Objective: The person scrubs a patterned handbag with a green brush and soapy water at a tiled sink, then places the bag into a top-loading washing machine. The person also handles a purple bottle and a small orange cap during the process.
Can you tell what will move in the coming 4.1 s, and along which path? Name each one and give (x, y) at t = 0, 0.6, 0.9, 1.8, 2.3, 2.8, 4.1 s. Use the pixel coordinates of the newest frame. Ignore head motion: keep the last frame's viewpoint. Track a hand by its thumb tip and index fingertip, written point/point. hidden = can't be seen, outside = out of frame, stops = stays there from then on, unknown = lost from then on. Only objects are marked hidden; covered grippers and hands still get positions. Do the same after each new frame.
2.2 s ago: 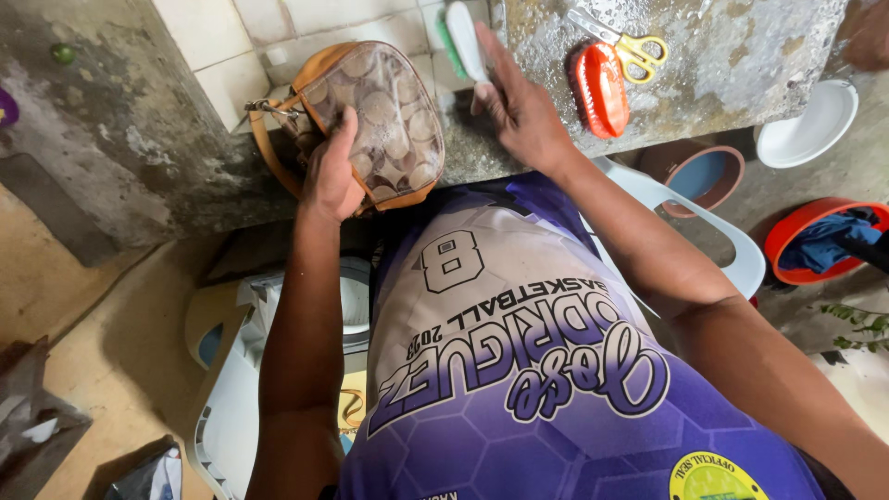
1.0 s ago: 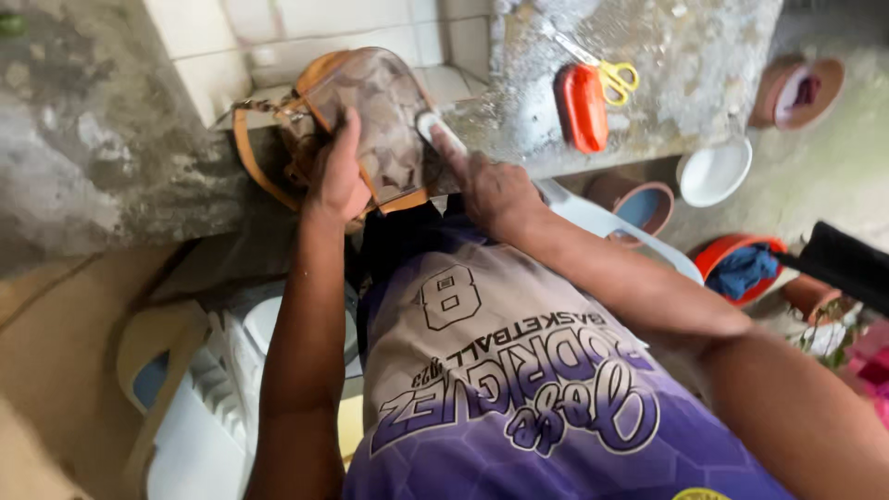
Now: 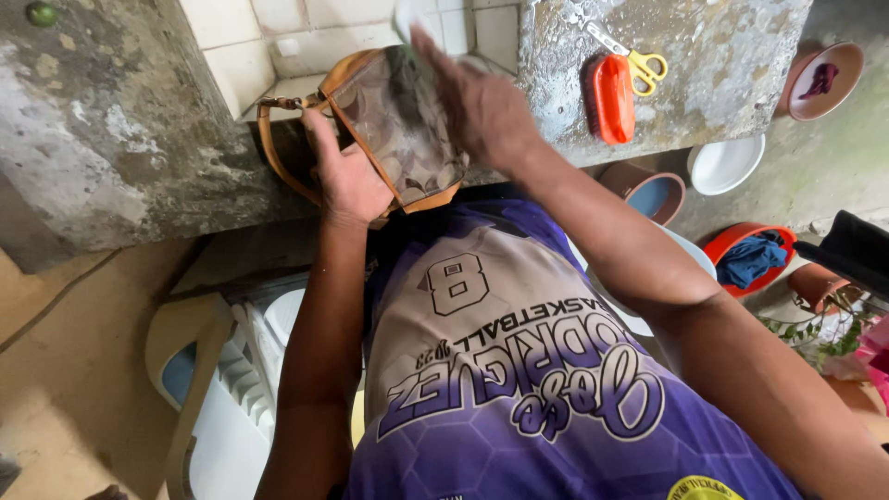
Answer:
green and white scrub brush: (414, 39) (400, 98) (444, 113) (448, 94) hidden hidden (473, 136)
left hand: (305, 117)/(397, 94) (304, 112)/(407, 86) (308, 103)/(410, 77) (311, 113)/(405, 85) (308, 117)/(392, 83) (296, 111)/(396, 84) (306, 97)/(403, 75)
right hand: (442, 113)/(420, 42) (442, 149)/(401, 92) (499, 162)/(465, 104) (480, 151)/(455, 92) unknown

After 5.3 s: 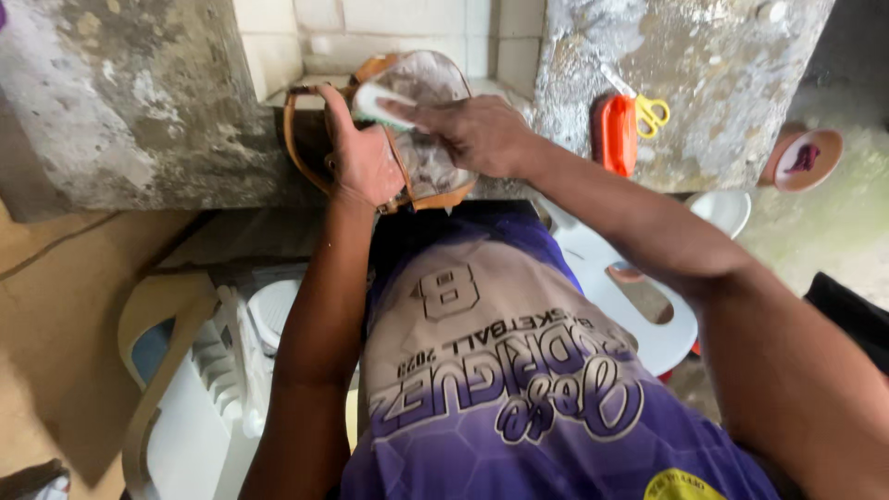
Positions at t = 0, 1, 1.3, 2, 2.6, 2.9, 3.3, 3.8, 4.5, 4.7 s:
brown patterned handbag: (411, 136) (414, 137) (410, 127) (395, 90) (429, 111) (438, 115) (462, 131) (454, 124) (430, 125) (420, 141)
green and white scrub brush: (389, 107) (365, 48) (415, 70) outside (552, 1) (560, 33) (540, 86) (528, 82) (534, 70) (484, 104)
left hand: (314, 83)/(419, 80) (312, 84)/(423, 77) (308, 87)/(422, 79) (383, 156)/(383, 112) (454, 204)/(403, 166) (394, 217)/(368, 189) (451, 166)/(381, 84) (404, 207)/(345, 153) (411, 154)/(399, 146) (391, 150)/(384, 123)
right hand: (430, 115)/(406, 83) (432, 69)/(387, 35) (469, 102)/(420, 66) (538, 4)/outside (544, 72)/(518, 17) (540, 95)/(525, 50) (529, 123)/(517, 99) (535, 120)/(500, 112) (505, 117)/(502, 96) (490, 153)/(476, 121)

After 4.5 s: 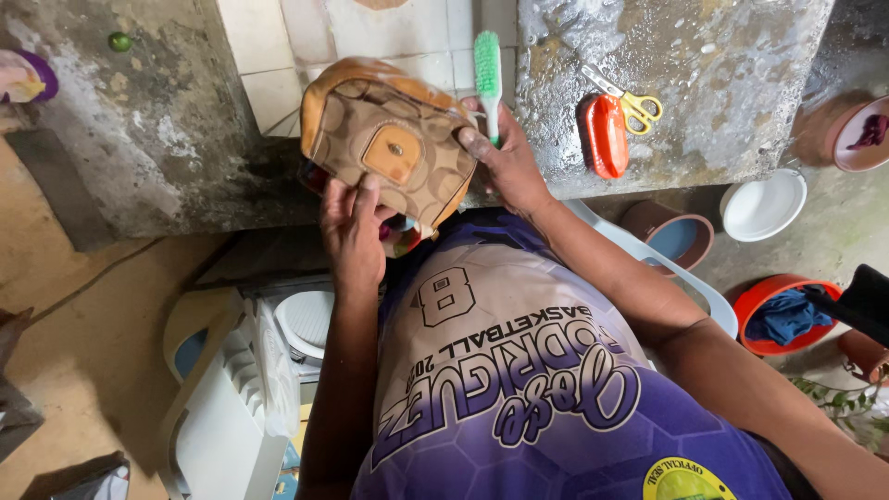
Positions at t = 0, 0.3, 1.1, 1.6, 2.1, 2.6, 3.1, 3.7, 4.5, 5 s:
brown patterned handbag: (389, 146) (382, 162) (374, 167) (380, 131) (400, 132) (398, 122) (393, 120) (379, 136) (397, 131) (398, 129)
green and white scrub brush: (489, 83) (446, 120) (429, 133) (417, 141) (486, 107) (423, 186) (447, 136) (428, 100) (459, 121) (479, 134)
left hand: (368, 176)/(361, 168) (346, 175)/(344, 148) (335, 159)/(344, 144) (354, 116)/(345, 116) (363, 123)/(371, 116) (383, 132)/(389, 119) (400, 134)/(385, 124) (384, 136)/(374, 124) (374, 141)/(390, 128) (373, 135)/(391, 126)
right hand: (463, 132)/(463, 111) (456, 166)/(442, 136) outside (481, 185)/(425, 129) (491, 188)/(465, 138) (452, 198)/(425, 145) (485, 170)/(452, 121) (475, 144)/(437, 96) unknown

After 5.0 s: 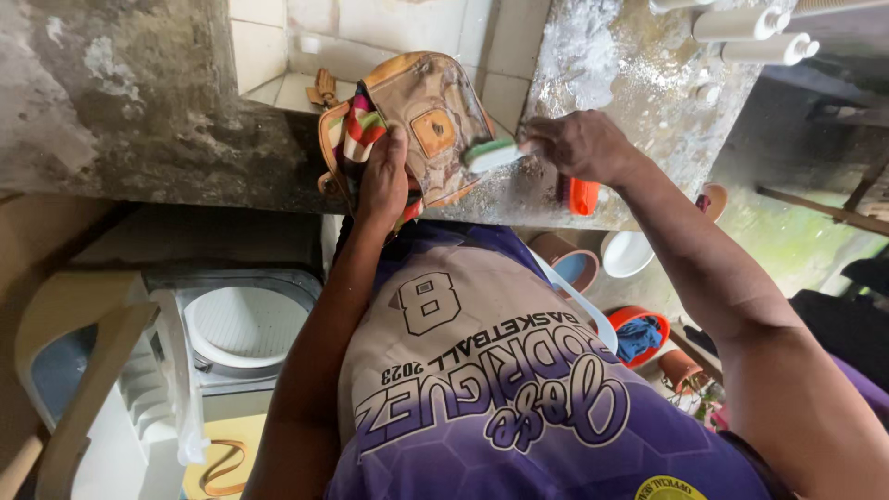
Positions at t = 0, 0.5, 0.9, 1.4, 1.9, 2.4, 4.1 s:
brown patterned handbag: (414, 131) (406, 133) (398, 132) (412, 119) (408, 117) (421, 113) (420, 131)
green and white scrub brush: (497, 153) (480, 154) (449, 186) (483, 114) (480, 126) (461, 173) hidden
left hand: (394, 130)/(400, 126) (400, 143)/(399, 136) (402, 138)/(403, 131) (424, 145)/(401, 131) (412, 139)/(408, 134) (414, 139)/(408, 129) (404, 139)/(415, 138)
right hand: (520, 139)/(520, 138) (489, 161)/(517, 149) (464, 169)/(483, 151) (524, 162)/(518, 137) (492, 202)/(479, 146) (488, 216)/(472, 163) (488, 48)/outside

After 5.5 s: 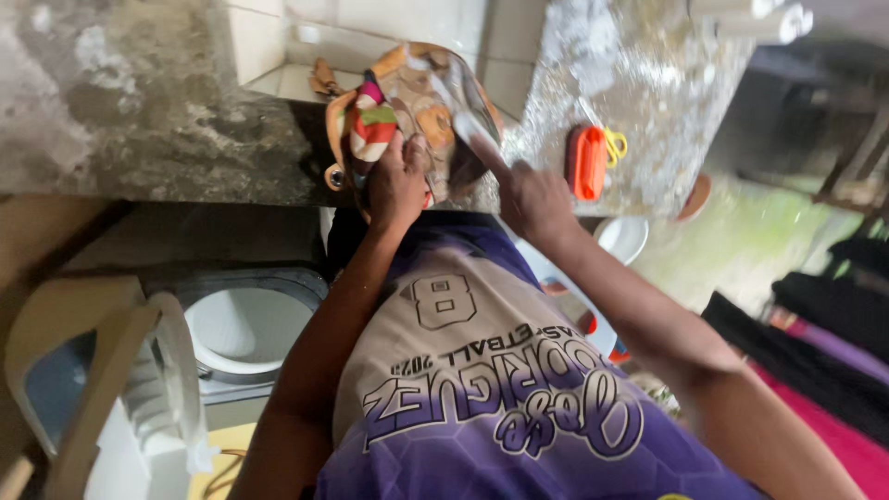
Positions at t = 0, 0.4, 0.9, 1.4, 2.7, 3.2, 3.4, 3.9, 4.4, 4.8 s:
brown patterned handbag: (414, 122) (418, 128) (423, 147) (423, 152) (423, 159) (417, 144) (418, 147) (423, 144) (421, 138) (423, 136)
green and white scrub brush: (465, 122) (480, 107) (456, 106) (431, 104) hidden (421, 95) (409, 136) (434, 96) (438, 116) (487, 67)
left hand: (422, 136)/(410, 131) (421, 139)/(404, 126) (419, 165)/(414, 150) (419, 155)/(414, 155) (432, 181)/(412, 149) (429, 176)/(424, 136) (431, 180)/(430, 137) (434, 176)/(434, 141) (433, 173)/(433, 145) (430, 170)/(429, 148)
right hand: (509, 172)/(478, 127) (517, 147)/(477, 99) unknown

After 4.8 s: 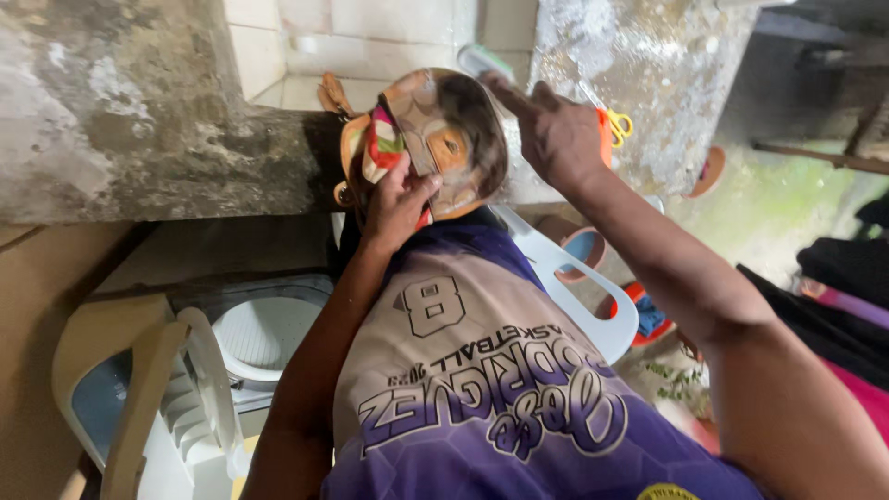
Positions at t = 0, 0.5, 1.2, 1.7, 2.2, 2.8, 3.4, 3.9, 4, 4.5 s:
brown patterned handbag: (428, 146) (421, 151) (418, 153) (437, 152) (388, 162) (441, 138) (420, 148) (331, 358) (349, 395) (269, 392)
green and white scrub brush: (489, 69) (455, 134) (463, 137) (538, 93) (555, 138) stops
left hand: (436, 179)/(435, 157) (434, 181)/(430, 158) (432, 184)/(427, 161) (391, 176)/(404, 147) (398, 159)/(432, 126) (396, 138)/(437, 109) (315, 229)/(366, 183) (394, 410)/(373, 369) (390, 425)/(375, 397) (279, 418)/(273, 413)
right hand: (522, 124)/(484, 89) (532, 151)/(499, 130) (504, 178)/(477, 139) (550, 134)/(572, 81) (529, 152)/(489, 72) (530, 159)/(521, 93) (517, 172)/(497, 107) (395, 354)/(372, 320) (383, 391)/(356, 353) (369, 369)/(357, 356)

